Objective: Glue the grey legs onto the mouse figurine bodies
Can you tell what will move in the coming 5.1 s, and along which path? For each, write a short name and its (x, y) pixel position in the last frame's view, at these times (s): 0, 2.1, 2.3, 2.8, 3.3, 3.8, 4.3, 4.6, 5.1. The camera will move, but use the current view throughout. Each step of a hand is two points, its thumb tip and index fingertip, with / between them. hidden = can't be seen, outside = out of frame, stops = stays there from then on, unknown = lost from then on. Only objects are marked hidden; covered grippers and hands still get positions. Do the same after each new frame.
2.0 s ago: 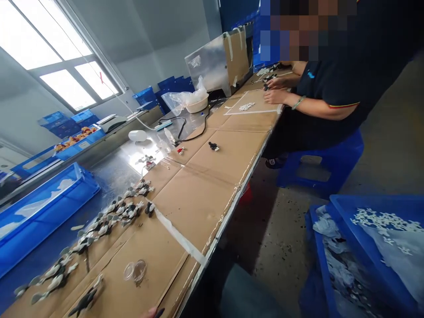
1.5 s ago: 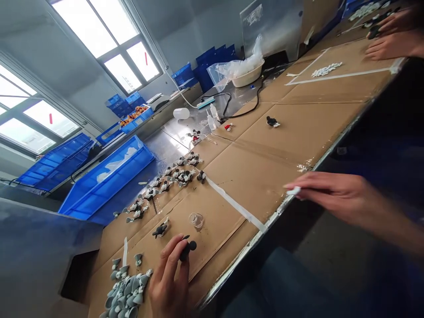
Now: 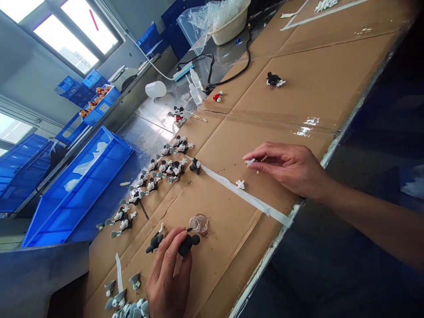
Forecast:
black and white mouse figurine: (187, 244) (235, 278) (239, 280) (244, 285) (246, 285) (248, 291) (252, 289) stops
small white glove piece: (250, 163) (249, 227) (250, 231) (253, 254) (253, 249) (254, 262) (255, 261) stops
left hand: (183, 244)/(186, 231) (230, 262)/(228, 262) (231, 265)/(233, 261) (236, 275)/(236, 266) (235, 274)/(236, 268) (237, 279)/(241, 272) (243, 281)/(244, 270) (246, 283)/(246, 271) (246, 282)/(248, 271)
right hand: (245, 164)/(242, 161) (245, 231)/(248, 228) (246, 234)/(242, 229) (255, 251)/(246, 256) (253, 247)/(249, 250) (259, 253)/(246, 264) (261, 255)/(256, 264) stops

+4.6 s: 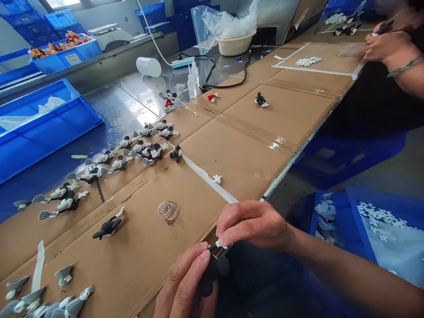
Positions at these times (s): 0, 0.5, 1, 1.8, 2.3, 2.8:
small white glove piece: (220, 244) (222, 246) (225, 247) (224, 247) (225, 248) (227, 252)
right hand: (227, 240)/(219, 248) (226, 241)/(220, 248) (232, 242)/(225, 250) (233, 241)/(225, 250) (232, 245)/(224, 249) (232, 251)/(223, 251)

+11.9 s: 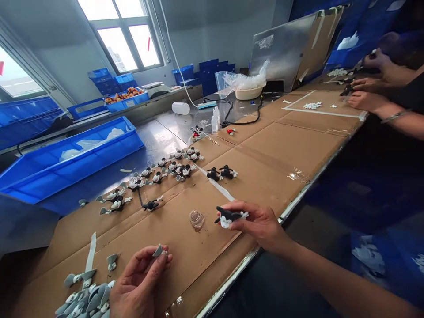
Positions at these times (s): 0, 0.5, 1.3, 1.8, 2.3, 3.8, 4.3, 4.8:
black and white mouse figurine: (229, 217) (207, 210) (198, 214) (197, 215) (196, 218) (227, 207) (225, 217) (215, 271)
small white glove piece: (244, 215) (222, 204) (208, 206) (207, 207) (206, 211) (240, 208) (241, 218) (234, 269)
grey cone-shaped leg piece: (160, 252) (165, 257) (172, 265) (167, 267) (167, 268) hidden hidden hidden
right hand: (226, 226)/(220, 210) (210, 212)/(200, 207) (202, 215)/(192, 211) (201, 216)/(191, 213) (200, 218)/(189, 216) (227, 212)/(223, 206) (224, 228)/(221, 212) (224, 277)/(211, 267)

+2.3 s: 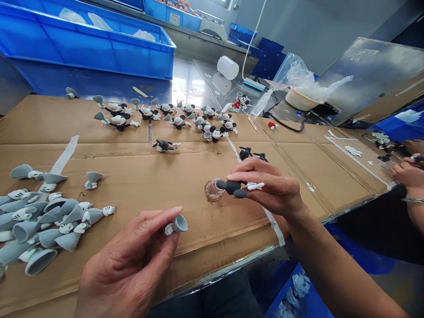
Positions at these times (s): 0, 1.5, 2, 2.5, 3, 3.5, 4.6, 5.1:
black and white mouse figurine: (233, 187) (287, 196) (277, 206) (262, 267) (268, 272) (267, 274) (265, 272) (265, 276)
small white glove piece: (255, 185) (309, 206) (302, 218) (294, 278) (297, 278) (294, 276) (291, 272) (291, 273)
grey cone-shaped leg piece: (178, 224) hidden hidden hidden (217, 264) (219, 268) (222, 269) (222, 273)
right hand: (236, 189)/(226, 180) (294, 202)/(273, 192) (271, 217)/(271, 197) (270, 279)/(263, 260) (265, 279)/(269, 257) (257, 275)/(272, 257) (251, 273)/(264, 252) (262, 277)/(262, 259)

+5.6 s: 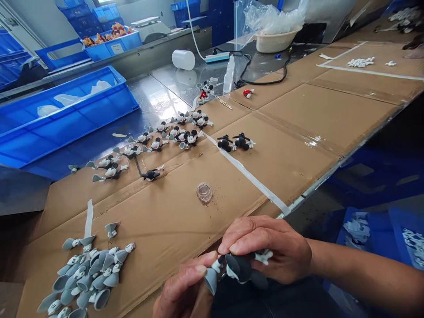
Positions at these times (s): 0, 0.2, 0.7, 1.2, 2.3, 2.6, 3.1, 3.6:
black and white mouse figurine: (240, 267) (241, 267) (243, 267) (248, 273) (252, 278) (253, 278) (256, 281) (268, 306)
small white glove piece: (264, 257) (266, 257) (270, 261) (274, 269) (279, 277) (280, 277) (285, 283) (303, 310)
grey cone-shaped leg piece: (213, 275) (214, 276) (219, 275) (220, 280) (224, 284) (224, 287) (225, 287) (231, 309)
right hand: (247, 265)/(232, 257) (250, 266)/(232, 257) (254, 265)/(234, 255) (255, 271)/(238, 262) (257, 271)/(243, 267) (258, 269)/(243, 267) (260, 275)/(246, 271) (266, 286)/(254, 295)

